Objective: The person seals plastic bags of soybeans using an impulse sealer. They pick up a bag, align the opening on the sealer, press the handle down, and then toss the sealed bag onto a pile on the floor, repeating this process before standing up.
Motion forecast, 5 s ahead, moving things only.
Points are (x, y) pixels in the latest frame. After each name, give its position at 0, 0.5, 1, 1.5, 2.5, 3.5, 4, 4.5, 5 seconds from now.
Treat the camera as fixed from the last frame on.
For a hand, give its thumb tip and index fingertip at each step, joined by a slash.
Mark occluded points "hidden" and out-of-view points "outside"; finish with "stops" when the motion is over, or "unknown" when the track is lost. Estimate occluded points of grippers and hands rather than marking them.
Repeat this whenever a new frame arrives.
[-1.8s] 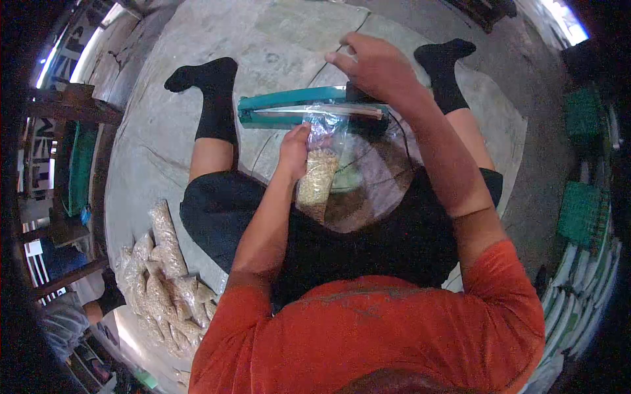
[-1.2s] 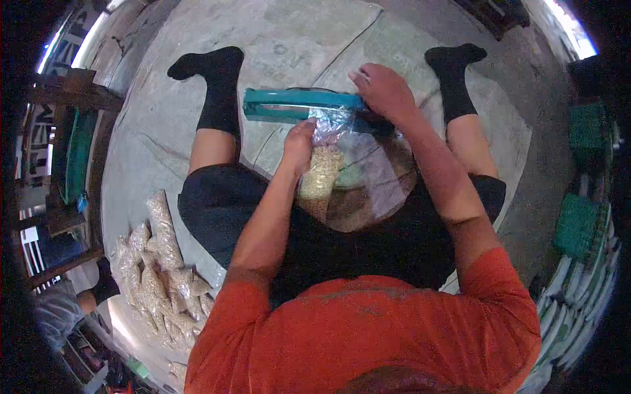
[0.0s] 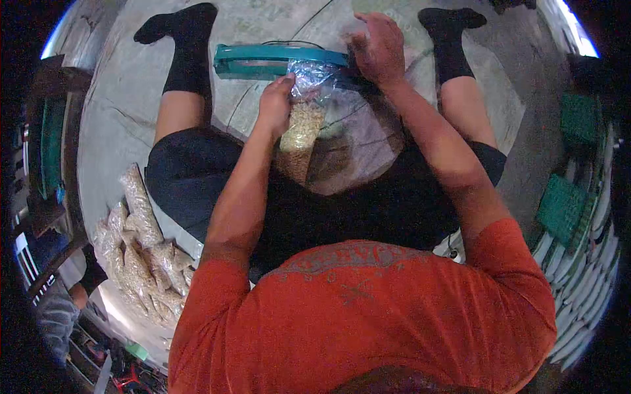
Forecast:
clear plastic bag of soybeans: (304, 120) (302, 122) (300, 127) (300, 127) (282, 143) (288, 152) hidden hidden hidden
left hand: (292, 73)/(305, 75) (287, 75)/(301, 76) (292, 73)/(306, 76) (290, 73)/(306, 75) (200, 165)/(241, 124) (236, 138)/(235, 122) (92, 317)/(91, 325) (175, 107)/(155, 96) (172, 96)/(154, 92)
right hand: (348, 34)/(358, 12) (345, 34)/(356, 14) (329, 26)/(347, 11) (333, 131)/(341, 121) (322, 186)/(319, 156) (353, 183)/(349, 170) (435, 85)/(435, 87) outside outside

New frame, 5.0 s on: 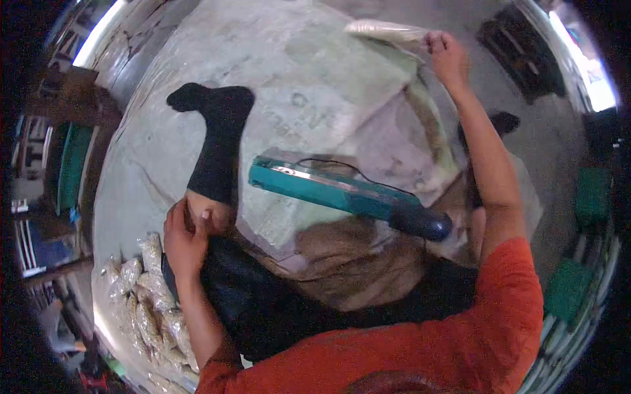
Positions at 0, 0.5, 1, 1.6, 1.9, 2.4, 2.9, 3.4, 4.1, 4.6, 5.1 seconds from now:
clear plastic bag of soybeans: (389, 33) (493, 370) (377, 358) (369, 364) (374, 364) (369, 326) (339, 285) (334, 271) stops
left hand: (203, 211)/(184, 197) (370, 320)/(368, 297) (361, 342)/(363, 333) (340, 338)/(345, 327) (351, 346)/(356, 325) (355, 317)/(367, 305) (338, 246)/(352, 245) (328, 216)/(343, 216) (335, 208)/(348, 212) (335, 210)/(350, 212) (331, 207)/(346, 210)
right hand: (429, 36)/(428, 39) (526, 291)/(520, 280) (399, 326)/(403, 310) (404, 333)/(408, 321) (409, 329)/(412, 317) (353, 319)/(355, 292) (325, 298)/(326, 274) (323, 283)/(321, 261) (325, 280)/(327, 257) (333, 276)/(334, 258) (385, 275)/(395, 254)

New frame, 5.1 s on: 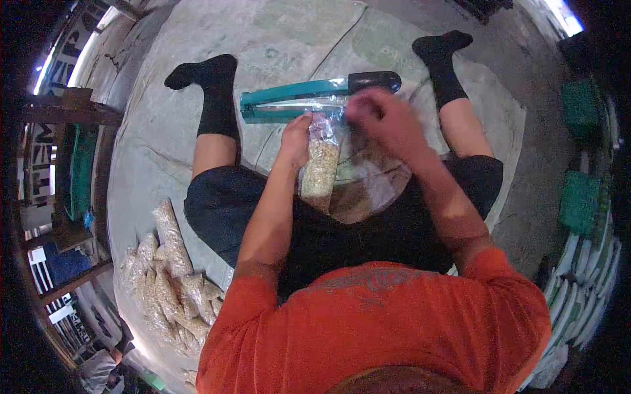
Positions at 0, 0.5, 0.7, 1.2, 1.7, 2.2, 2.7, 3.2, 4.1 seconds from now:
right hand: (350, 113)/(357, 105) (338, 47)/(353, 33) (343, 55)/(360, 47) (353, 63)/(363, 54) (352, 81)/(366, 47) (349, 86)/(362, 50) (334, 66)/(348, 45) (373, 171)/(380, 159) (338, 100)/(348, 83)

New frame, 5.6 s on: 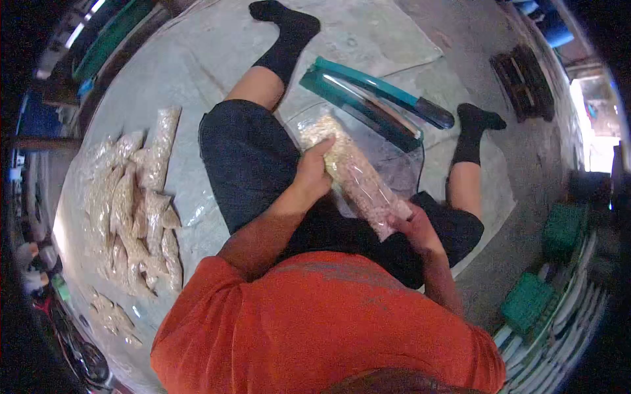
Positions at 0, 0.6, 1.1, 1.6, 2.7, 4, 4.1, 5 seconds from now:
clear plastic bag of soybeans: (355, 174) (330, 166) (37, 284) hidden hidden hidden hidden hidden
left hand: (331, 133)/(343, 134) (300, 126)/(308, 115) unknown
right hand: (387, 218)/(383, 206) (381, 222)/(376, 207) (382, 207)/(382, 192) (332, 350)/(271, 228) (314, 205)/(314, 180) (314, 176)/(309, 170) (315, 177)/(309, 172) (322, 175)/(317, 169)

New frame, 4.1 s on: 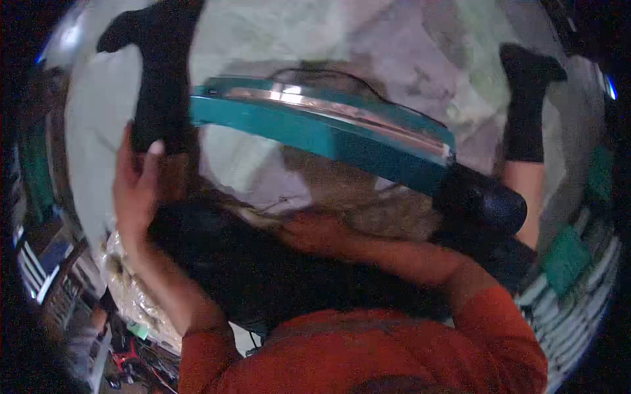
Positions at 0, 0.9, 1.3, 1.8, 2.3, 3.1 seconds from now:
left hand: (161, 138)/(135, 121) (153, 224)/(147, 216) (157, 193)/(146, 200) (140, 166)/(129, 168) (186, 284)/(140, 265) (236, 311)/(215, 308)
right hand: (298, 240)/(289, 232) (302, 247)/(294, 240) (299, 240)/(294, 235) (296, 237)/(293, 231) (302, 258)/(285, 243) (536, 241)/(547, 222)

